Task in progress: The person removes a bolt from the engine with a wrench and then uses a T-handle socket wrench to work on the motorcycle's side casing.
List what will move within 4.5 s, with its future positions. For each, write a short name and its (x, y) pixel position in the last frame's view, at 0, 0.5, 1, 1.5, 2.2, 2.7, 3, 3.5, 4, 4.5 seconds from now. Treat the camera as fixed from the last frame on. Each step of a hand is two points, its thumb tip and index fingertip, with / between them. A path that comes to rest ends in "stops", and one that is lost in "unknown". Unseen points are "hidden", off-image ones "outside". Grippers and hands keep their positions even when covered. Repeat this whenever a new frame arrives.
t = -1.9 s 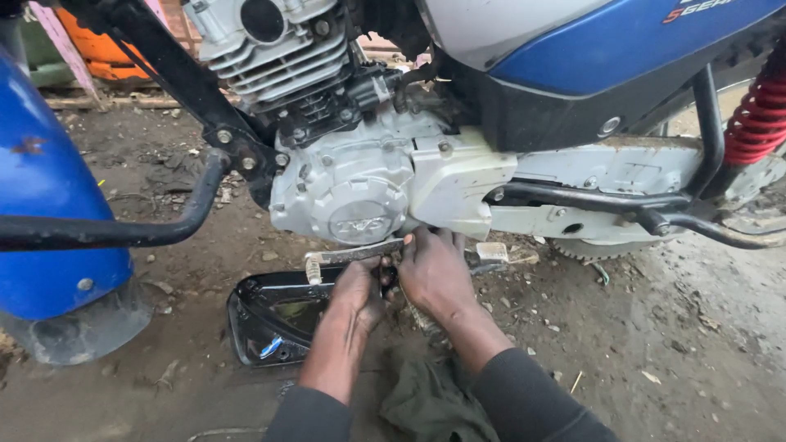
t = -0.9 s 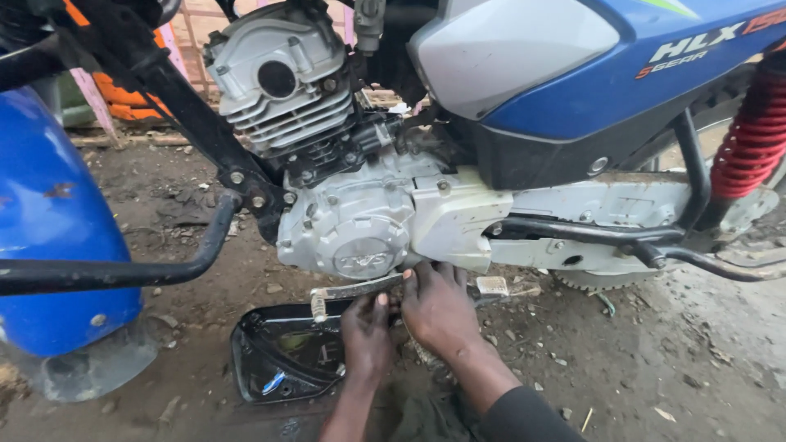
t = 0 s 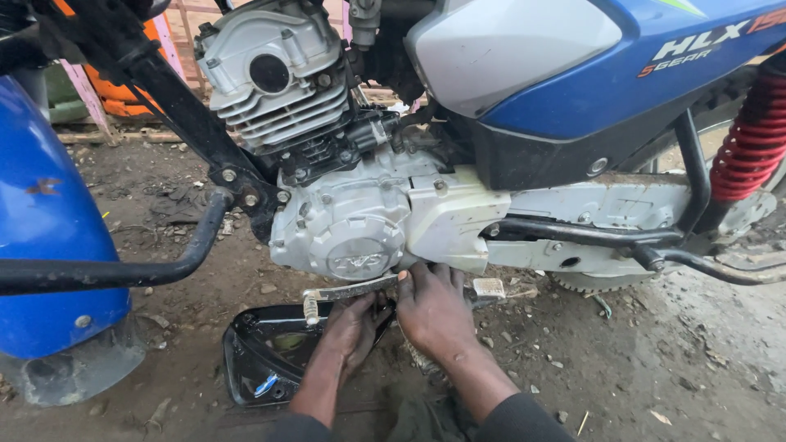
left hand: (380, 292)/(378, 280) (376, 293)/(383, 273) (381, 294)/(386, 286) (381, 291)/(380, 271) (379, 292)/(387, 275) (385, 291)/(390, 275) (386, 288)/(395, 279) (385, 289)/(385, 267) (387, 289)/(388, 274) (402, 282)/(395, 284)

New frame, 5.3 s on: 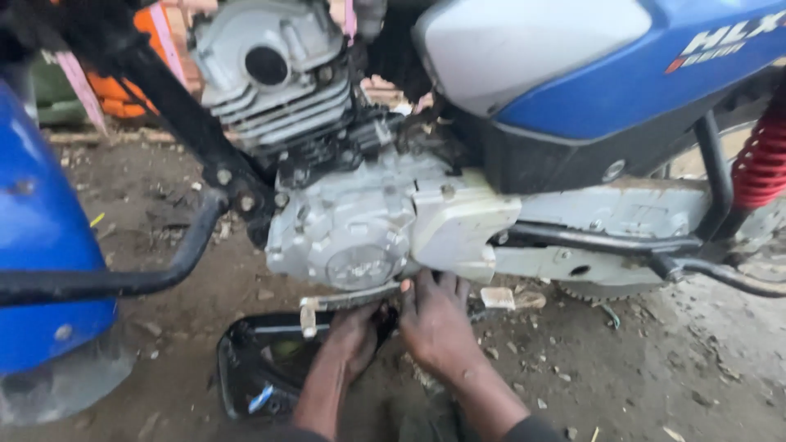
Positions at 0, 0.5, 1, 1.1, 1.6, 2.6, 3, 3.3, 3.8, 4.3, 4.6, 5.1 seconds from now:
left hand: (386, 294)/(388, 280) (390, 297)/(386, 284) (388, 295)/(378, 278) (383, 286)/(385, 270) (382, 290)/(380, 273) (386, 280)/(388, 268) (386, 298)/(392, 314) (389, 302)/(409, 299) (391, 302)/(392, 301) (387, 294)/(389, 270) (385, 298)/(397, 296) (388, 294)/(404, 303)
right hand: (406, 283)/(408, 265) (407, 279)/(406, 275) (412, 278)/(410, 272) (409, 280)/(407, 280) (408, 279)/(404, 266) (407, 285)/(408, 286) (412, 279)/(416, 276) (412, 283)/(415, 287) (414, 277)/(415, 276) (410, 280)/(414, 277) (411, 280)/(414, 283) (410, 278)/(412, 274)

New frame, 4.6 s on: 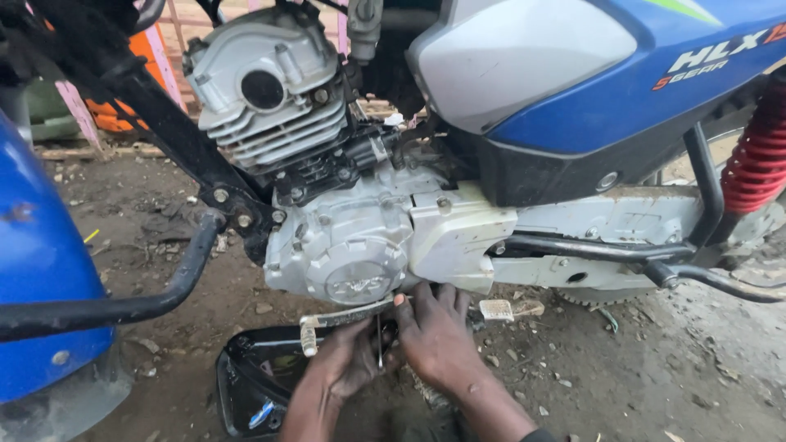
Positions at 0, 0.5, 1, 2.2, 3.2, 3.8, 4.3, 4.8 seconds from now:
left hand: (375, 313)/(387, 310) (378, 309)/(395, 317) (369, 318)/(373, 331) (386, 311)/(386, 287) (380, 309)/(373, 278) (385, 314)/(386, 308) (384, 313)/(389, 306) (385, 307)/(389, 287)
right hand: (399, 296)/(403, 298) (398, 294)/(400, 289) (396, 295)/(400, 300) (402, 293)/(407, 286) (404, 298)/(409, 293) (400, 292)/(403, 289) (395, 288)/(401, 282) (400, 287)/(403, 289)

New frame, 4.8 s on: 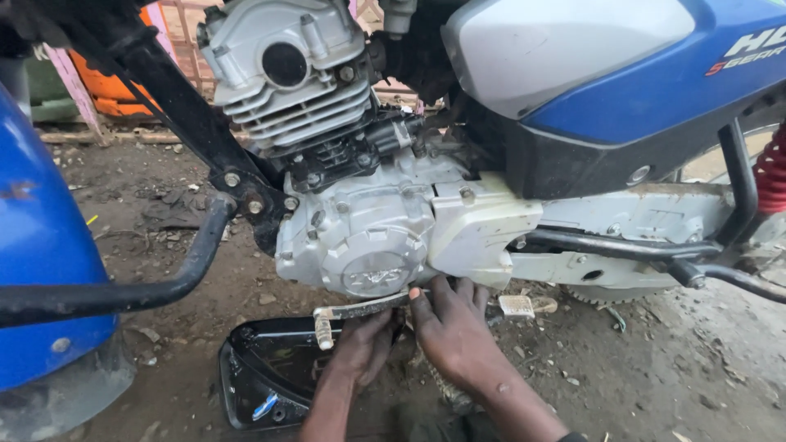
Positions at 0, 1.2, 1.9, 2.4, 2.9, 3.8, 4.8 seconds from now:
left hand: (394, 308)/(397, 287) (401, 304)/(417, 297) (395, 296)/(393, 271) (399, 302)/(391, 269) (402, 292)/(391, 271) (403, 296)/(396, 292) (392, 292)/(381, 274)
right hand: (415, 290)/(415, 291) (420, 288)/(425, 293) (412, 283)/(416, 275) (410, 292)/(412, 275) (399, 282)/(408, 295) (405, 278)/(416, 290) (400, 285)/(412, 293)

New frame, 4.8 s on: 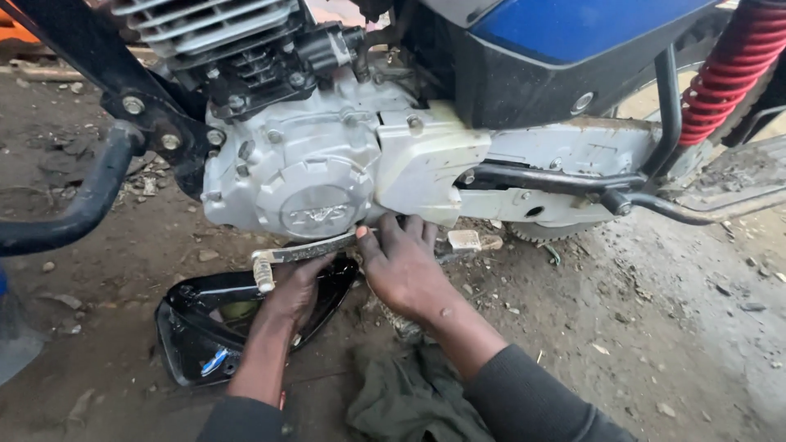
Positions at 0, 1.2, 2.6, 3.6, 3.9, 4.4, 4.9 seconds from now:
small silver open-ended wrench: hidden (359, 289) (337, 293) (335, 280) (345, 289) stops
left hand: (349, 238)/(336, 221) (353, 249)/(371, 257) (333, 261)/(340, 268) (340, 259)/(339, 261) (326, 255)/(344, 262) (349, 249)/(337, 245) (339, 249)/(350, 262)

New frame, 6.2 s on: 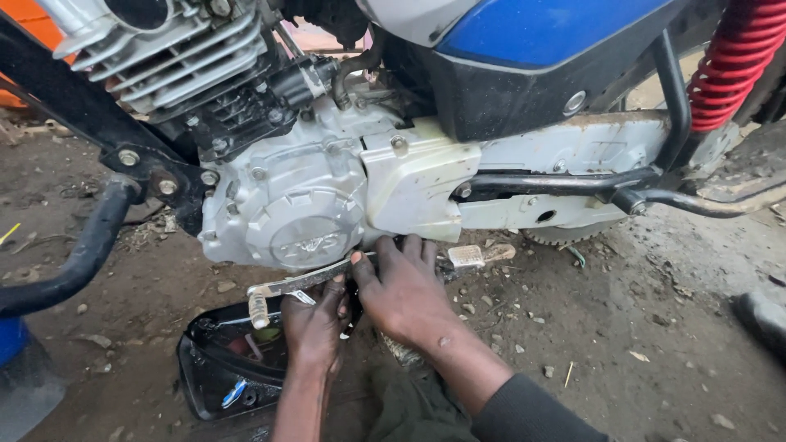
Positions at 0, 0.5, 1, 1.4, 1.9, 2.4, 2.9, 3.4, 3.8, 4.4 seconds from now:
small silver open-ended wrench: (319, 313) (330, 317) (325, 313) (326, 314) (319, 310) (328, 316) (338, 317) stops
left hand: (345, 271)/(342, 283) (343, 275)/(340, 267) (347, 270)/(349, 277) (347, 272)/(350, 277) (345, 272)/(341, 276) (342, 273)/(343, 273) (356, 275)/(359, 279) (354, 276)/(352, 273) (352, 285)/(348, 280) (351, 281)/(352, 281)

